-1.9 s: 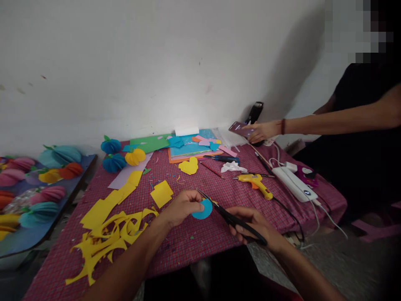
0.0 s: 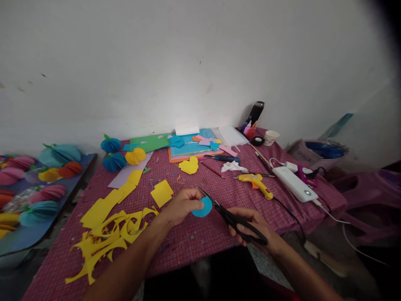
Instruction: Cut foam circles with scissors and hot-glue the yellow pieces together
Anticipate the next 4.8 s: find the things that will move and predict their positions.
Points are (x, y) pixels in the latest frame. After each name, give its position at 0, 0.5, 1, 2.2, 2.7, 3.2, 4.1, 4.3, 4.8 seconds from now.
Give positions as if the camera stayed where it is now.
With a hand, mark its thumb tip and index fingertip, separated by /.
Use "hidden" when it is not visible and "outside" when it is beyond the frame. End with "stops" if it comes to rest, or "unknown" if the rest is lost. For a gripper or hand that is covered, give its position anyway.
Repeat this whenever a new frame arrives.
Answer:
black-handled scissors: (231, 217) (231, 218) (231, 218) (231, 199) stops
blue circle template: (202, 207) (202, 209) (202, 209) (196, 185) (145, 167) (132, 167) (134, 166) (134, 166) (138, 166)
yellow foam circle: hidden hidden hidden (203, 186) (191, 163) hidden hidden hidden hidden
left hand: (205, 206)/(200, 205) (205, 207)/(201, 206) (204, 207)/(200, 206) (198, 185)/(201, 186) (146, 165)/(146, 169) (131, 165)/(133, 169) (135, 165)/(137, 168) (135, 165)/(137, 169) (138, 165)/(139, 169)
right hand: (235, 225)/(224, 216) (236, 228)/(225, 219) (234, 228)/(224, 219) (208, 188)/(205, 192) (191, 166)/(193, 166) (159, 204)/(167, 195) (167, 196)/(168, 196) (163, 199)/(169, 191) (169, 195)/(169, 195)

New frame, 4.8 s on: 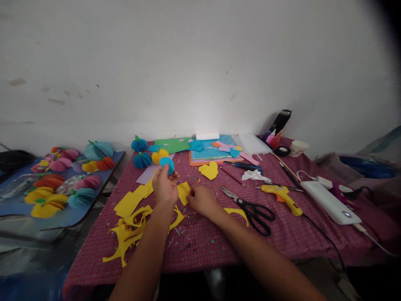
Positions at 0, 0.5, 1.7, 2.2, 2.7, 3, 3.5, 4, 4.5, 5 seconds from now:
blue circle template: (167, 166) (194, 171) (203, 178) (207, 180) stops
yellow foam square: (184, 193) (208, 175) (208, 177) (209, 178) stops
left hand: (168, 164)/(168, 168) (197, 172)/(195, 175) (204, 177)/(202, 178) (208, 179)/(207, 181) stops
right hand: (190, 196)/(190, 196) (208, 181)/(214, 188) (211, 180)/(211, 189) (212, 179)/(215, 186) stops

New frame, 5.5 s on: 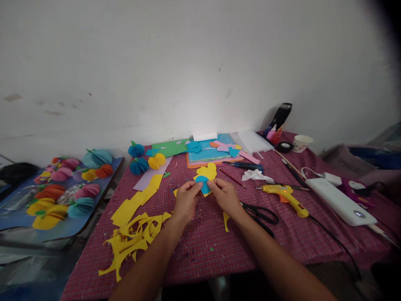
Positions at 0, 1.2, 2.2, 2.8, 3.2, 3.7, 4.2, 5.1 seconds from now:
black-handled scissors: (256, 211) (256, 211) (256, 211) (256, 211) (256, 211) (256, 211) (249, 213) (222, 209)
yellow foam square: (202, 185) (204, 186) (204, 186) (205, 185) (204, 185) (203, 185) (200, 182) (196, 179)
left hand: (202, 183)/(199, 187) (205, 186)/(202, 191) (206, 186)/(202, 191) (207, 189)/(206, 188) (207, 188)/(205, 187) (209, 191)/(206, 189) (207, 189)/(203, 188) (202, 184)/(199, 182)
right hand: (209, 182)/(212, 192) (211, 182)/(214, 192) (211, 182)/(213, 192) (211, 182)/(213, 190) (211, 182)/(211, 188) (209, 187)/(212, 191) (260, 224)/(255, 212) (220, 219)/(219, 202)

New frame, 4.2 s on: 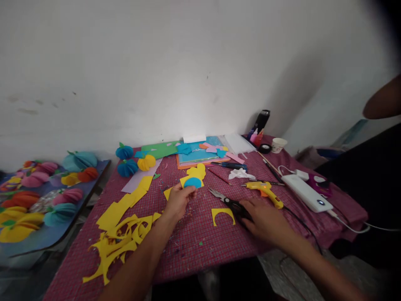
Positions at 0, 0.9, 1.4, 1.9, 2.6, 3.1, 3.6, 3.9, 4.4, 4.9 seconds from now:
black-handled scissors: (234, 207) (209, 201) (199, 204) (198, 203) (199, 203) stops
blue circle template: (193, 184) (187, 181) (182, 179) (182, 180) stops
yellow foam square: (190, 181) (186, 178) (179, 176) (180, 177) (182, 177) stops
left hand: (196, 187)/(193, 186) (192, 183)/(189, 181) (186, 181)/(183, 179) (187, 181)/(185, 180) stops
right hand: (245, 217)/(240, 207) (208, 213)/(208, 198) (198, 219)/(197, 199) (198, 218)/(195, 201) (198, 217)/(195, 200) (200, 217)/(197, 202) stops

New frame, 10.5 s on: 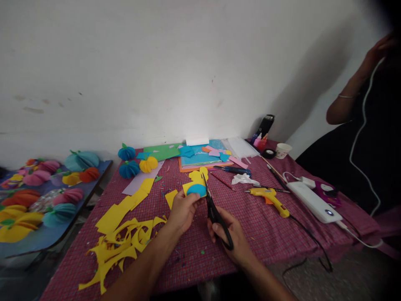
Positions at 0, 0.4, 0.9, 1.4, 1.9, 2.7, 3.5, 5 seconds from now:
black-handled scissors: (214, 212) (213, 211) (212, 211) (216, 213) (219, 216) (225, 220) (221, 219) (226, 220)
blue circle template: (197, 191) (197, 190) (197, 191) (197, 192) (198, 194) (201, 197) stops
yellow foam square: (194, 188) (194, 188) (194, 188) (195, 189) (196, 191) (201, 194) stops
left hand: (201, 194)/(198, 190) (201, 194)/(199, 189) (201, 194)/(198, 190) (201, 195)/(198, 190) (202, 197)/(200, 192) (204, 201)/(202, 194) (205, 200)/(203, 195) (205, 203)/(204, 196)
right hand: (213, 224)/(208, 211) (211, 223)/(207, 211) (211, 224)/(207, 213) (215, 227)/(211, 216) (217, 229)/(212, 216) (225, 234)/(217, 221) (221, 231)/(215, 218) (227, 235)/(219, 220)

